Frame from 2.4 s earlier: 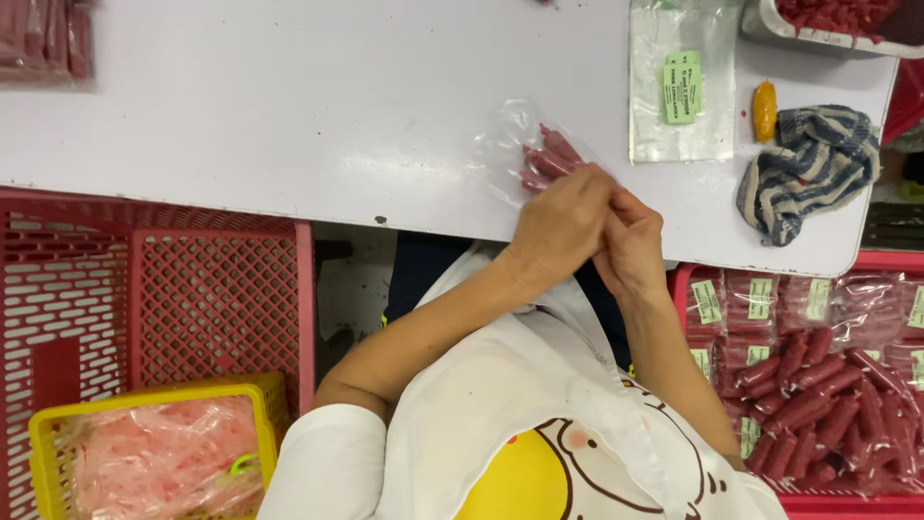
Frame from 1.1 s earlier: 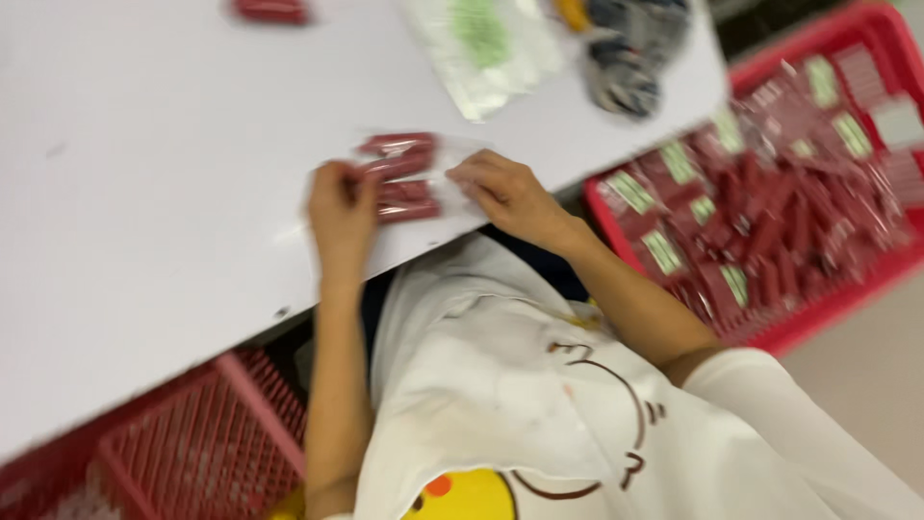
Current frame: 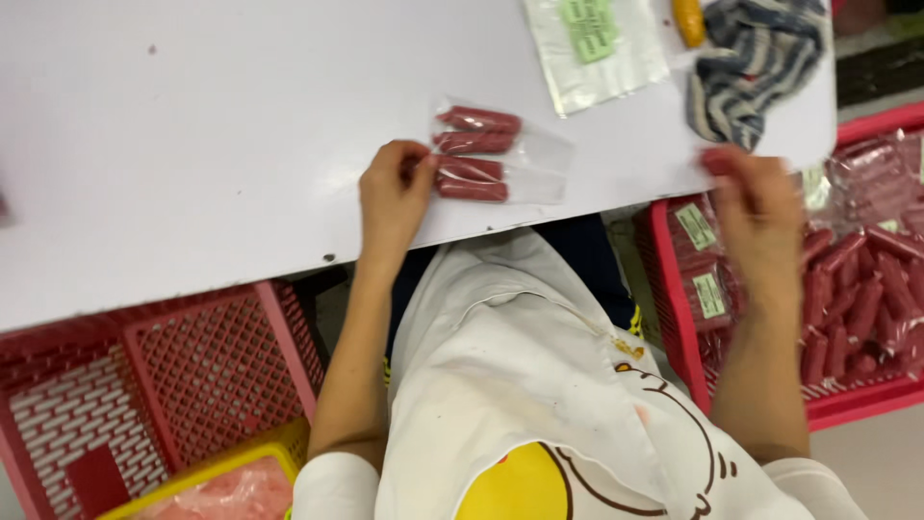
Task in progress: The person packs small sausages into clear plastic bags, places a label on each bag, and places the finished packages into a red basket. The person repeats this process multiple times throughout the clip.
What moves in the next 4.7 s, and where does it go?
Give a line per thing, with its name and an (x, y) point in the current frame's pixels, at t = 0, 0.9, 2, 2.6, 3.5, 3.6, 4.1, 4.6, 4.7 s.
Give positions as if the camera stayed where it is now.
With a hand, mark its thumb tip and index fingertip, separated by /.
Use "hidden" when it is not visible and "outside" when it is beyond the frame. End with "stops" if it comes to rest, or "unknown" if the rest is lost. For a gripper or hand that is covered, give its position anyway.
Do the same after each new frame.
clear plastic bag: (498, 155) (464, 157) (428, 182) (447, 178) (457, 191) (456, 189) (471, 181) (445, 173) (449, 175)
bunch of red sausages: (474, 153) (443, 134) (413, 167) (435, 162) (441, 179) (442, 176) (451, 162) (418, 169) (422, 168)
green paper label: hidden (537, 33) (576, 12) (601, 178) (456, 197) (454, 185) (461, 173) (434, 190) (427, 194)
left hand: (431, 161)/(428, 156) (458, 183)/(441, 161) (510, 214)/(511, 203) (589, 168)/(599, 123) (431, 205)/(417, 181) (443, 215)/(436, 191) (477, 175)/(447, 142) (516, 158)/(502, 124) (514, 152)/(513, 141)
right hand: (722, 181)/(715, 153) (526, 178)/(550, 166) (586, 53)/(584, 21) (599, 177)/(603, 162) (476, 206)/(477, 200) (465, 198)/(467, 195) (500, 196)/(498, 160) (517, 272)/(486, 220) (506, 252)/(488, 229)

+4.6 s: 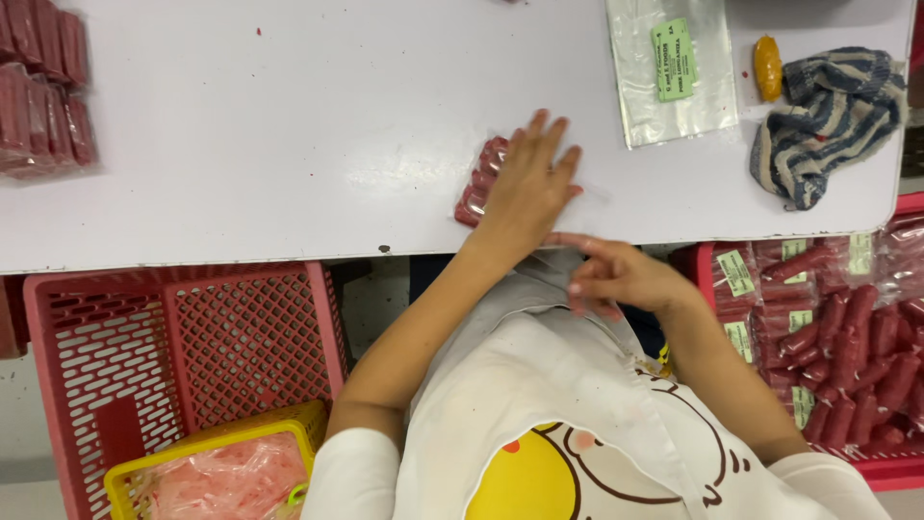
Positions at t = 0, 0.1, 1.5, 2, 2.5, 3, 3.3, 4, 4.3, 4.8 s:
clear plastic bag: (513, 188) (515, 190) (460, 174) (297, 168) stops
bunch of red sausages: (488, 181) (490, 180) (460, 176) (297, 170) stops
green paper label: (500, 202) (492, 205) hidden (294, 153) stops
clear plastic bag: hidden hidden hidden hidden (715, 64) (717, 113) (650, 126) (539, 111) (537, 108) (552, 121)
bunch of red sausages: hidden hidden hidden hidden hidden hidden hidden (890, 341) (890, 341) (862, 308)
left hand: (583, 184)/(578, 150) (581, 178)/(583, 167) (434, 205)/(418, 176) (511, 142)/(515, 125) (700, 121)/(705, 139) (718, 140)/(721, 134) (697, 97)/(678, 101) (550, 151)/(570, 148) (549, 150)/(569, 146) (564, 146)/(576, 149)
right hand: (571, 293)/(547, 238) (561, 272)/(545, 247) (470, 191)/(467, 138) (706, 218)/(700, 210) (801, 328)/(795, 319) (878, 288)/(867, 280) outside (841, 379)/(866, 379) (863, 373)/(865, 364) (832, 324)/(845, 308)

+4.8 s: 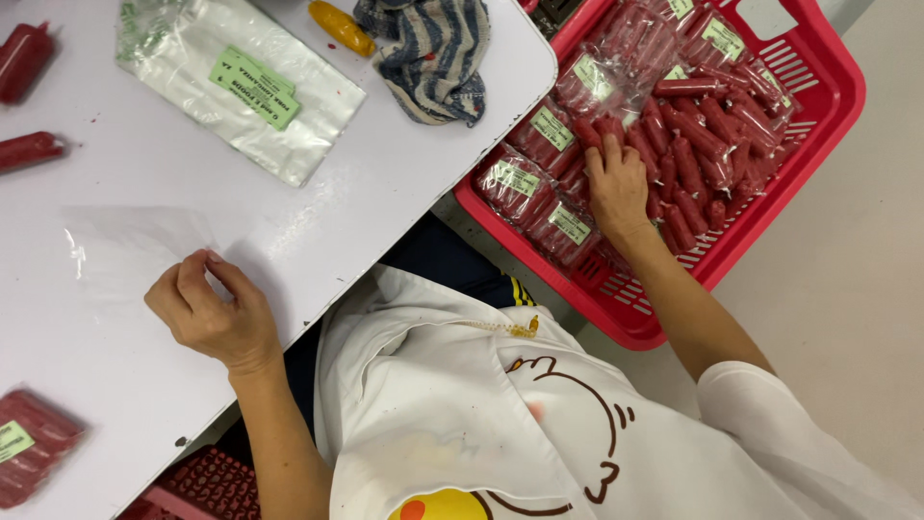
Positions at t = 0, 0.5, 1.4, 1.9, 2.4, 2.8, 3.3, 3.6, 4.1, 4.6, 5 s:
clear plastic bag: (141, 260) (163, 317) (161, 288) (230, 277) (226, 278) (238, 290) (242, 274) (268, 268) (264, 273) (231, 290) (140, 377)
bunch of red sausages: (603, 137) (423, 201) (227, 248) (251, 259) (213, 291) (220, 296) (228, 277) (241, 274) (236, 284) (209, 306) (103, 395)
single red sausage: hidden hidden hidden hidden hidden hidden hidden hidden (497, 167) (264, 272) hidden
left hand: (191, 260)/(198, 257) (255, 274)/(245, 277) (264, 251)/(258, 253) (297, 253)/(299, 255) (185, 303)/(171, 292) (198, 286)/(180, 290) (229, 276)/(193, 287) (221, 280)/(197, 293) (201, 305)/(186, 283) (218, 307)/(182, 290) (263, 352)/(190, 343)
right hand: (599, 164)/(595, 145) (452, 219)/(453, 186) (298, 257)/(283, 229) (324, 250)/(308, 242) (254, 254)/(216, 250) (293, 307)/(240, 296) (292, 279)/(255, 263) (681, 130)/(677, 105) (529, 166)/(519, 149) (284, 259)/(267, 251) (318, 264)/(334, 230)

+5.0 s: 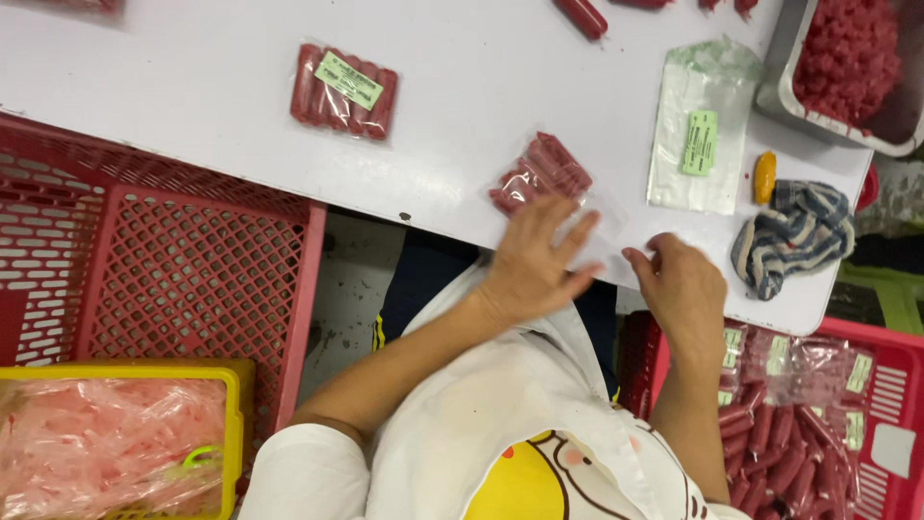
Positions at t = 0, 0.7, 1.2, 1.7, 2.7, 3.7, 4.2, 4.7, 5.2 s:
clear plastic bag: (556, 191) (534, 172) (543, 171) (570, 163) (567, 175) (575, 202) (566, 200) (604, 221) (585, 221)
bunch of red sausages: (541, 175) (531, 160) (537, 153) (573, 146) (563, 157) (567, 190) (552, 190) (581, 220) (563, 221)
green paper label: hidden hidden (709, 144) (709, 144) (741, 159) (577, 215) (572, 197) (575, 224) (561, 214)
left hand: (600, 263)/(599, 213) (554, 226)/(563, 209) (565, 179)/(579, 172) (589, 163)/(592, 169) (552, 229)/(561, 239) (550, 230)/(560, 208) (552, 227)/(559, 200) (594, 193)/(594, 178) (630, 200)/(619, 200)
right hand: (625, 254)/(650, 252) (566, 215)/(571, 169) (585, 228)/(588, 211) (591, 230)/(601, 228) (746, 161)/(745, 164) (588, 217)/(581, 216) (589, 219)/(585, 208) (651, 254)/(623, 247) (581, 267)/(565, 238)

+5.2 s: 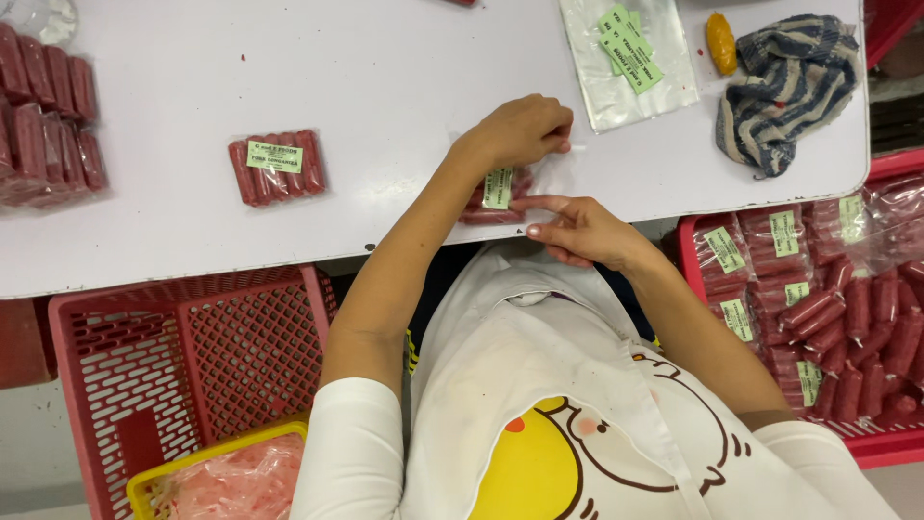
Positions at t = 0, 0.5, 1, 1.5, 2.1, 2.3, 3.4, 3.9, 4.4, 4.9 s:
clear plastic bag: (520, 185) (463, 156) (440, 172) (433, 155) (282, 154) (273, 164) stops
bunch of red sausages: (498, 195) (461, 174) (441, 178) (434, 156) (284, 158) (274, 166) stops
green paper label: (498, 188) (463, 183) hidden hidden (264, 151) stops
clear plastic bag: hidden hidden hidden hidden hidden hidden (643, 120) (618, 169) (564, 142) (562, 105)
left hand: (564, 142)/(554, 147) (451, 131)/(421, 135) (428, 171)/(415, 164) (419, 176)/(401, 150) (236, 146)/(217, 136) (234, 143)/(191, 122) (670, 207)/(659, 166) (599, 191)/(580, 189) (563, 137)/(562, 135) (583, 144)/(592, 138)
right hand: (528, 232)/(509, 208) (490, 134)/(486, 64) (445, 202)/(435, 189) (446, 169)/(439, 128) (300, 162)/(289, 130) (396, 169)/(389, 146) (656, 54)/(638, 42) (694, 156)/(686, 156) (824, 263)/(814, 264) outside

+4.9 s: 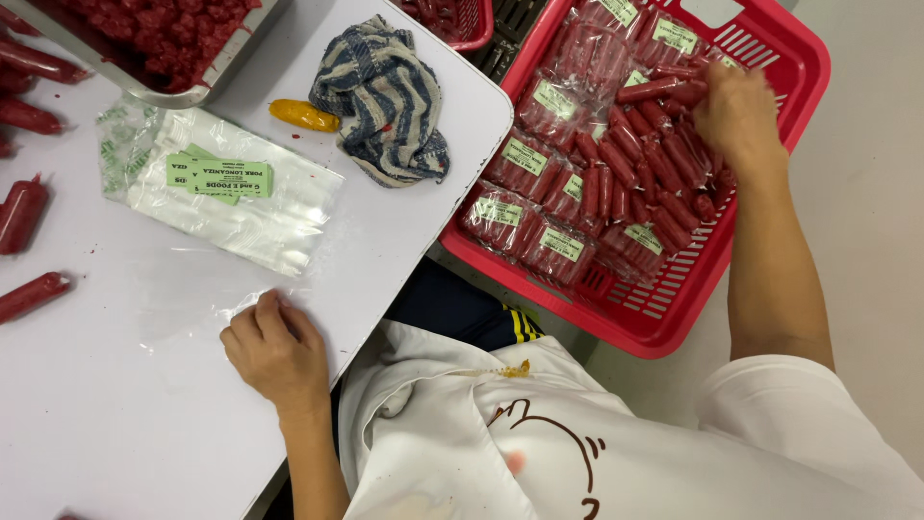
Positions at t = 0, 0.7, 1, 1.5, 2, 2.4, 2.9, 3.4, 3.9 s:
clear plastic bag: (209, 306) (204, 291) (207, 292) (206, 292) (196, 308) (200, 323) (170, 371) (225, 347) (217, 377)
bunch of red sausages: hidden hidden (631, 108) (735, 32) (726, 43) (365, 259) (305, 324) (234, 340) (295, 352)
left hand: (269, 303)/(270, 293) (268, 309)/(273, 290) (269, 306)/(271, 293) (268, 307)/(272, 293) (255, 314)/(257, 302) (287, 295)/(285, 295) (260, 335)/(247, 323) (298, 318)/(287, 308) (284, 336)/(235, 312)
right hand: (710, 104)/(714, 90) (656, 113)/(651, 116) (653, 124)/(637, 122) (747, 15)/(732, 6) (734, 60)/(748, 21) (392, 261)/(364, 225) (295, 344)/(274, 318) (294, 337)/(267, 319) (287, 377)/(258, 359)

